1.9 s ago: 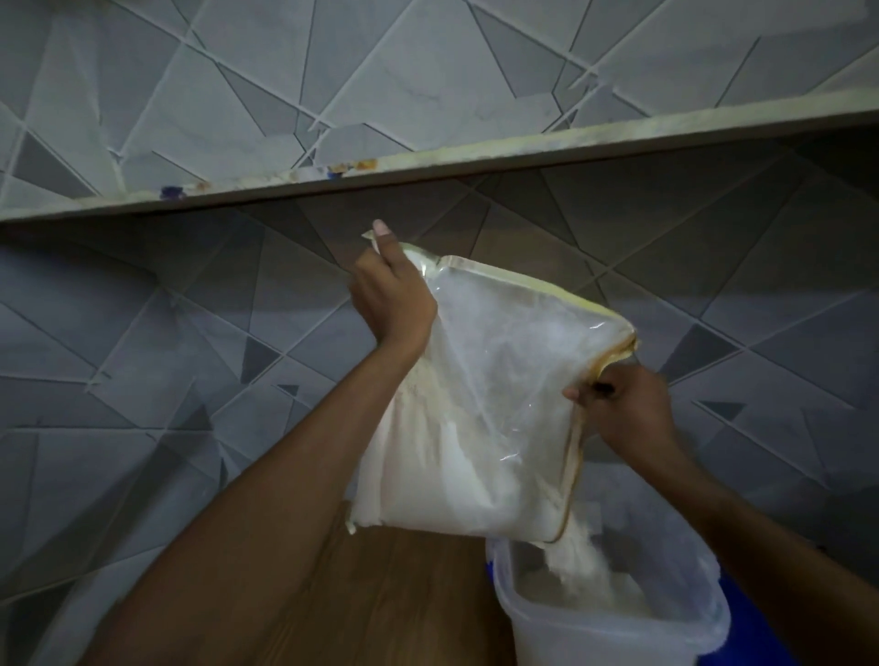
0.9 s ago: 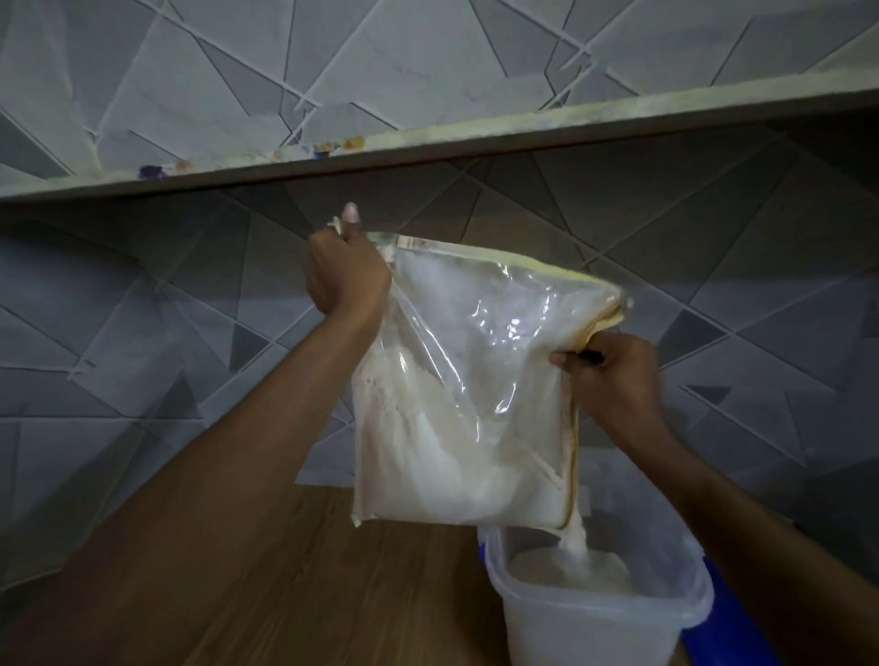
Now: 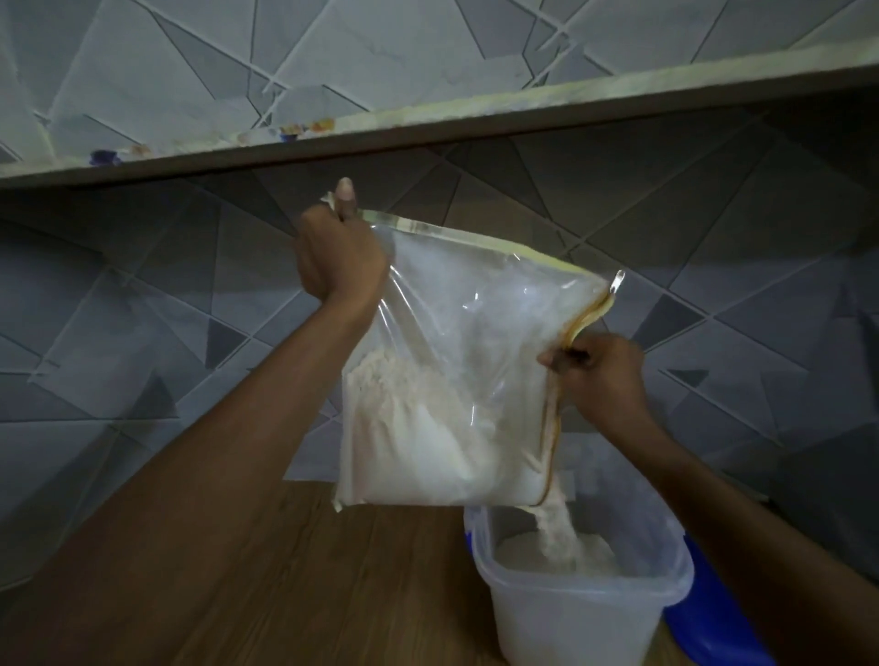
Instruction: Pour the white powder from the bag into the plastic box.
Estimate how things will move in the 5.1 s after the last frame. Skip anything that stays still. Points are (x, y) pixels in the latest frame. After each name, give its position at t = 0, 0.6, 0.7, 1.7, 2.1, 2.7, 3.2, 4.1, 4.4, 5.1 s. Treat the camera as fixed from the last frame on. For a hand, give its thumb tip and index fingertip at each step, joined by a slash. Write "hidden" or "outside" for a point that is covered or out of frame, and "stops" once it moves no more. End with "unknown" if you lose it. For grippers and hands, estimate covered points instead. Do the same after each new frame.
clear zip bag with yellow edging: (459, 367) (469, 370) (474, 366) (467, 381) (477, 387) (462, 388) (468, 391) (522, 364) (526, 359) (527, 371)
left hand: (334, 175)/(348, 221) (357, 179)/(366, 226) (346, 180)/(357, 225) (354, 184)/(373, 228) (387, 182)/(398, 237) (336, 255)/(371, 301) (352, 511)/(362, 498) (345, 443)/(357, 443) (340, 420)/(350, 419) (353, 431)/(363, 430)
right hand: (547, 351)/(556, 356) (563, 351)/(570, 350) (568, 349)/(576, 350) (516, 308)/(624, 225) (430, 290)/(471, 270) (390, 258)/(400, 256) (393, 261)/(405, 273) (501, 219)/(511, 239) (520, 208)/(537, 235) (521, 220)/(533, 240)

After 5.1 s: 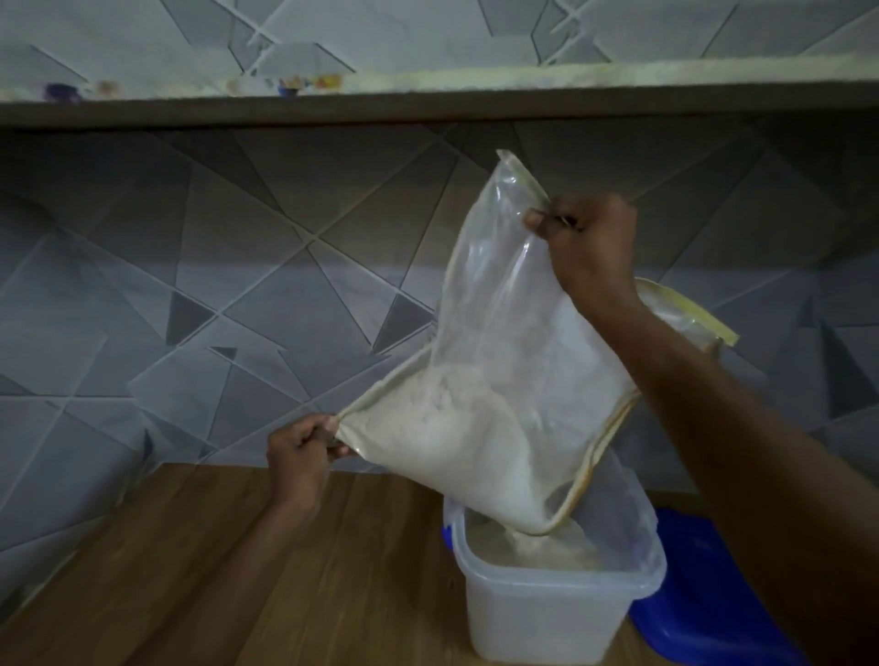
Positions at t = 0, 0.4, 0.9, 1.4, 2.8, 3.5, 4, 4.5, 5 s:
clear zip bag with yellow edging: (522, 364) (539, 359) (549, 363) (550, 360) (560, 369) (551, 381) (557, 374) (552, 362) (558, 335)
left hand: (334, 419)/(345, 418) (343, 409)/(355, 408) (350, 401)/(362, 399) (345, 409)/(357, 410) (362, 388)/(372, 390) (357, 376)/(369, 379) (359, 365)/(369, 369) (347, 360)/(358, 362) (348, 341)/(362, 348)
right hand: (529, 208)/(538, 230) (544, 200)/(544, 219) (592, 208)/(590, 214) (605, 218)/(597, 233) (643, 236)/(653, 272) (611, 234)/(625, 270) (634, 230)/(644, 267) (634, 222)/(641, 259) (662, 206)/(663, 246)

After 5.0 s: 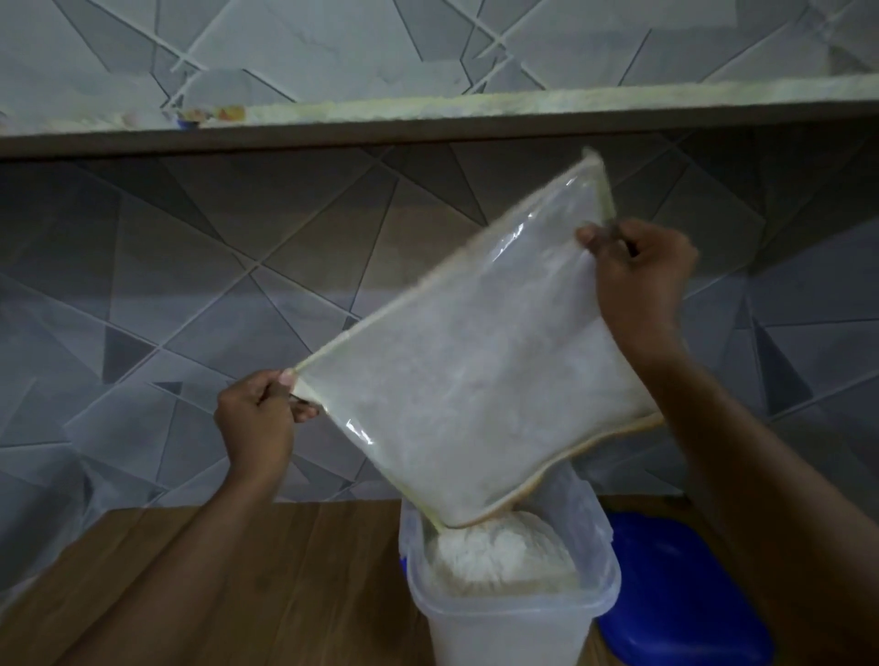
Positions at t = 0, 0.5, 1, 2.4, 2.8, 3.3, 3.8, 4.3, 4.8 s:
clear zip bag with yellow edging: (494, 357) (505, 364) (509, 359) (513, 363) (509, 355) (502, 332) (504, 327) (495, 335) (462, 323)
left hand: (285, 373)/(300, 380) (287, 365)/(301, 374) (295, 345)/(312, 356) (305, 331)/(322, 340) (308, 337)/(320, 344) (300, 340)/(313, 346) (298, 353)/(311, 358) (291, 360)/(308, 377) (396, 278)/(377, 305)
right hand: (582, 227)/(585, 265) (595, 226)/(602, 265) (610, 214)/(614, 247) (601, 215)/(606, 247) (592, 223)/(604, 256) (606, 213)/(616, 251) (588, 205)/(604, 234) (558, 206)/(569, 230) (473, 175)/(484, 186)

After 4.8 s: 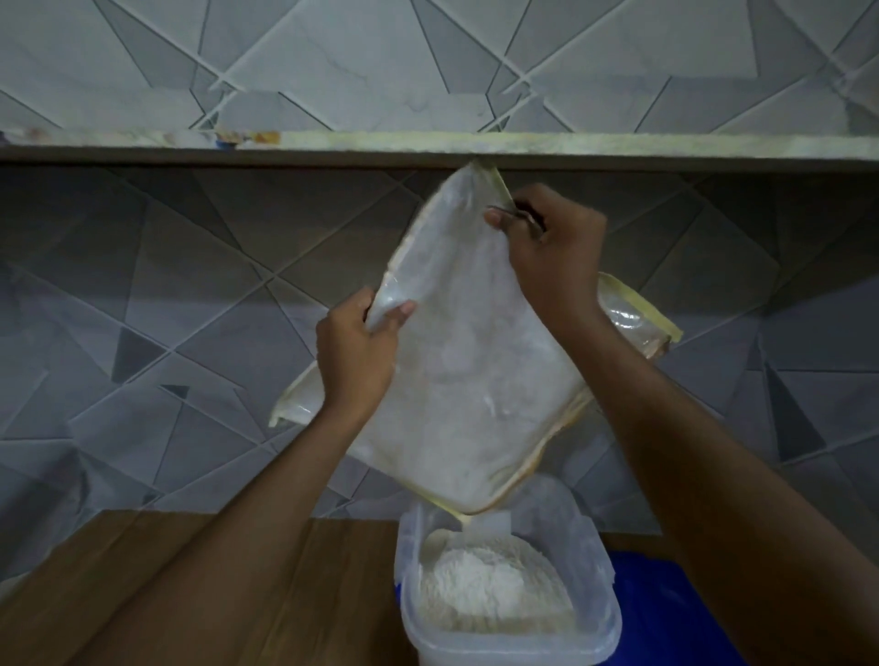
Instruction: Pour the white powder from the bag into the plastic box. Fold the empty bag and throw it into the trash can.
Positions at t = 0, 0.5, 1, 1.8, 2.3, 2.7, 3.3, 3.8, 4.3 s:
clear zip bag with yellow edging: (474, 350) (420, 349) (335, 431) (193, 598) (174, 652) outside (163, 660) stops
blue plastic lid: (666, 612) (666, 612) (666, 612) (666, 612) (666, 612) (666, 612) (666, 612) (666, 612) (835, 660)
left hand: (412, 301)/(391, 326) (359, 296)/(351, 323) (240, 358)/(233, 388) (59, 656)/(62, 664) outside outside outside outside outside
right hand: (495, 207)/(505, 218) (523, 396)/(626, 390) (442, 418)/(457, 398) (238, 509)/(256, 490) (206, 546)/(219, 528) (219, 567)/(235, 553) outside outside outside

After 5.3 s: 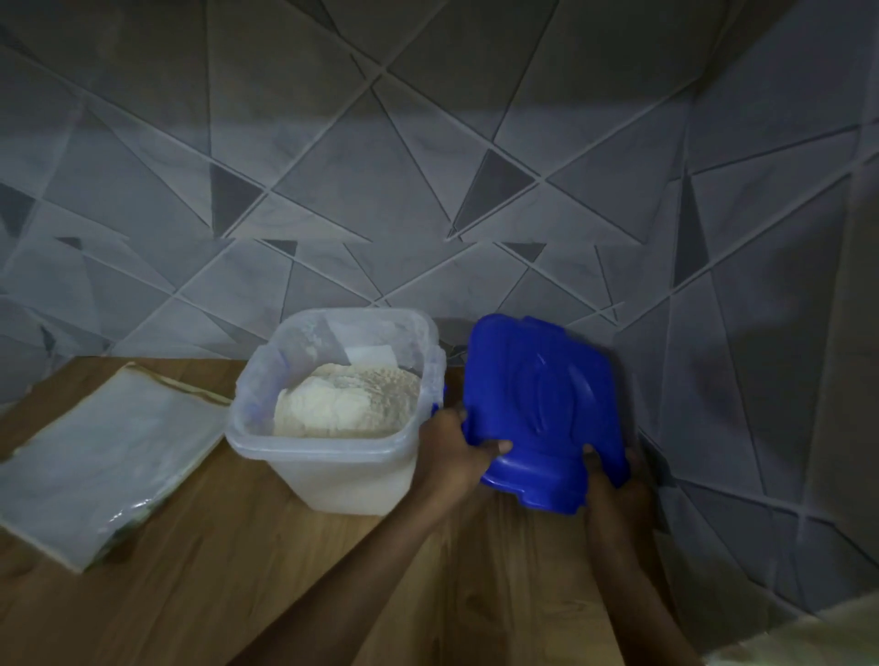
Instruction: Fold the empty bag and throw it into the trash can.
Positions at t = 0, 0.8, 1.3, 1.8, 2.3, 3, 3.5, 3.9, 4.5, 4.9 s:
translucent plastic box: (339, 412) (339, 412) (339, 412) (339, 412) (339, 412) (339, 412) (339, 412) (339, 412) (329, 458) (344, 460)
blue plastic lid: (544, 409) (366, 379) (369, 381) (359, 381) (367, 382) (374, 385) (381, 386) stops
left hand: (508, 444)/(489, 424) (342, 437)/(297, 486) (274, 364)/(241, 363) (261, 382)/(235, 389) (260, 379)/(248, 393) (294, 358)/(268, 332) (291, 359)/(269, 333) (288, 360)/(263, 333) (276, 355)/(277, 372) (273, 353)/(260, 366)
right hand: (595, 442)/(622, 439) (419, 340)/(439, 330) (411, 372)/(431, 351) (383, 360)/(417, 332) (389, 349)/(426, 332) (379, 353)/(402, 366) (387, 342)/(437, 353) (403, 338)/(437, 350) (400, 342)/(442, 348) (397, 347)/(444, 339)

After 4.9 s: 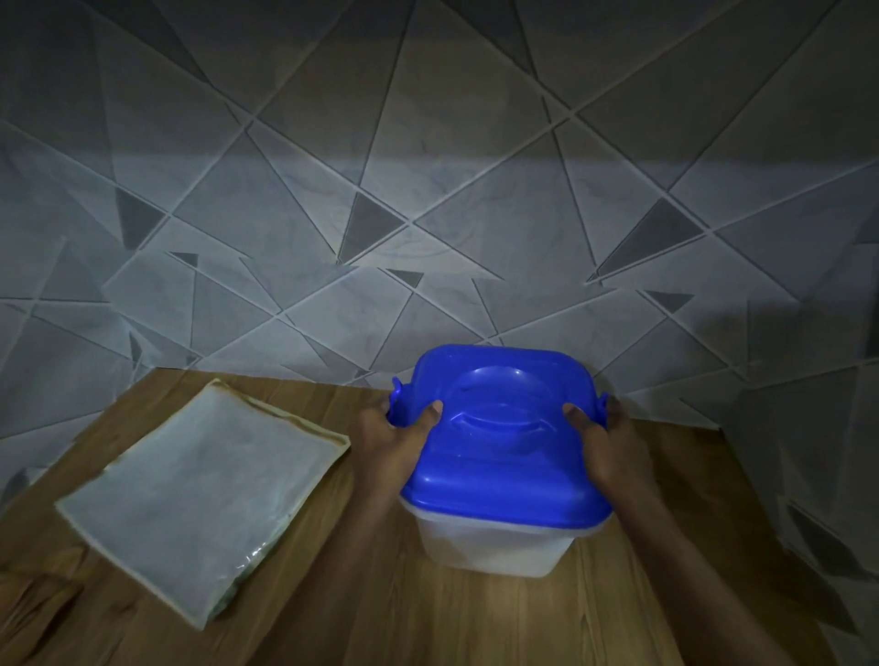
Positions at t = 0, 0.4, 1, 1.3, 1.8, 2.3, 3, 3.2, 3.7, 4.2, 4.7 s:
clear zip bag with yellow edging: (202, 494) (202, 494) (202, 494) (202, 494) (202, 494) (202, 494) (202, 494) (202, 494) (210, 484) (221, 499) (257, 509)
translucent plastic box: (500, 522) (497, 522) (531, 485) (533, 463) (528, 450) (548, 446) stops
blue plastic lid: (501, 433) (500, 431) (540, 400) (540, 381) (535, 367) (552, 367) stops
left hand: (439, 401)/(419, 413) (445, 411)/(409, 390) (493, 382)/(471, 366) (497, 361)/(473, 352) (478, 391)/(462, 392) (383, 499)/(384, 491) (172, 503)/(176, 483) (146, 499)/(155, 461) (156, 467)/(113, 451) (163, 446)/(157, 455) (272, 531)/(281, 520)
right hand: (569, 403)/(607, 394) (570, 403)/(604, 395) (609, 378)/(630, 374) (603, 355)/(628, 353) (628, 408)/(611, 438) (462, 519)/(458, 513) (260, 528)/(256, 525) (263, 518)/(261, 520) (275, 507)/(287, 510) (299, 513)/(312, 508) (324, 520)/(307, 539)

